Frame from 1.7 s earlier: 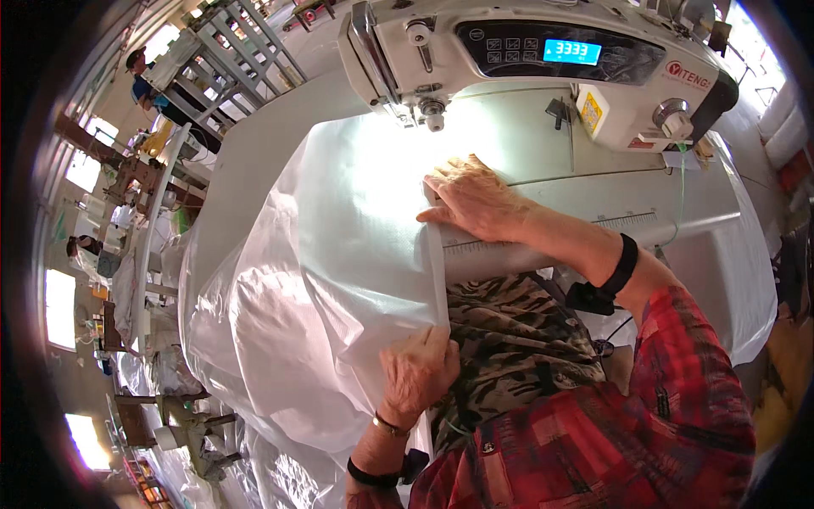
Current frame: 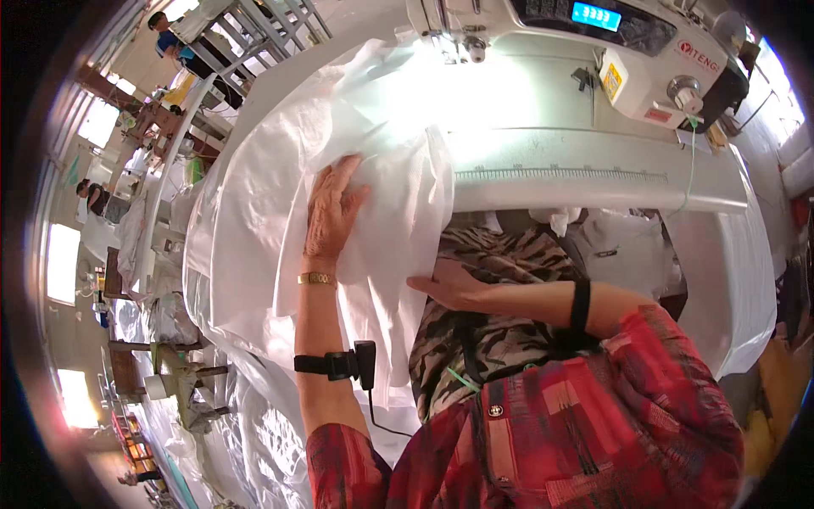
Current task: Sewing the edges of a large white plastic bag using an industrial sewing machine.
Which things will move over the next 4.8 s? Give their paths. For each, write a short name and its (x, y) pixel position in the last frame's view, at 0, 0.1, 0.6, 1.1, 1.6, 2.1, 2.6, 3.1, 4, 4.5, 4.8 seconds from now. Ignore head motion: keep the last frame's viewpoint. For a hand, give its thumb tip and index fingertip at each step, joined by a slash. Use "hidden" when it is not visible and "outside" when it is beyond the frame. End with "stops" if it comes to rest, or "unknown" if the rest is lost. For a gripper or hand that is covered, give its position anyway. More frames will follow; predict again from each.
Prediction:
large white plastic bag: (324, 242) (326, 242) (387, 235) (383, 238) (380, 261) (398, 264) (385, 269) (364, 283) (366, 239) (342, 229) (335, 252)
left hand: (367, 187)/(360, 157) (366, 186)/(360, 157) (371, 198)/(355, 163) (423, 288)/(412, 238) (352, 309)/(349, 318) (443, 337)/(443, 340) (437, 319)/(434, 328) (470, 321)/(470, 321) (361, 292)/(355, 294) (425, 335)/(431, 331) (436, 323)/(433, 324)
right hand: (415, 279)/(423, 279) (409, 284)/(414, 280) (568, 281)/(570, 282) (473, 257)/(476, 247) (414, 309)/(410, 316) (457, 372)/(458, 362) (530, 302)/(530, 273) (494, 351)/(506, 340) (427, 259)/(434, 237) (390, 346)/(381, 339) (439, 256)/(455, 240)

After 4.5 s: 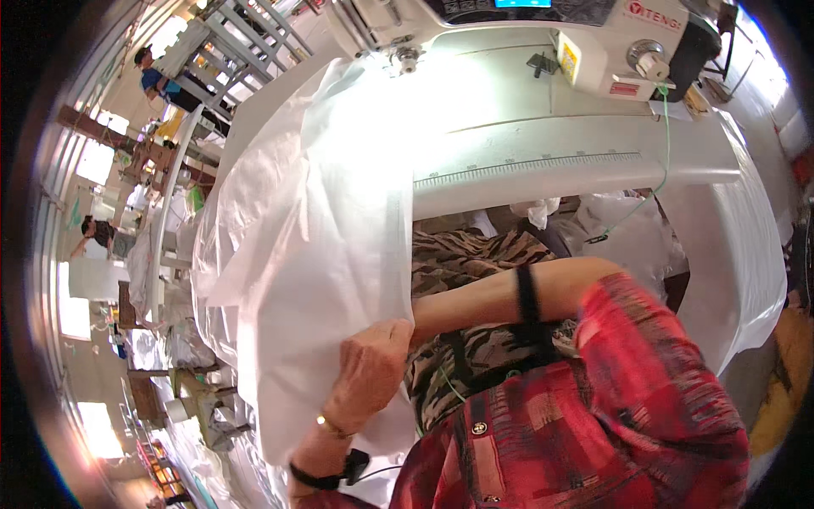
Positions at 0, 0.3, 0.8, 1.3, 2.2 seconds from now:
large white plastic bag: (318, 248) (311, 270) (310, 275) (306, 263) (336, 254)
left hand: (398, 341)/(403, 337) (413, 328)/(411, 329) (413, 336)/(394, 311) (396, 322)/(391, 315) (448, 312)/(453, 295)
right hand: (379, 353)/(370, 346) (404, 265)/(419, 247) (407, 230)/(408, 219) (411, 235)/(412, 219) (411, 166)/(406, 136)

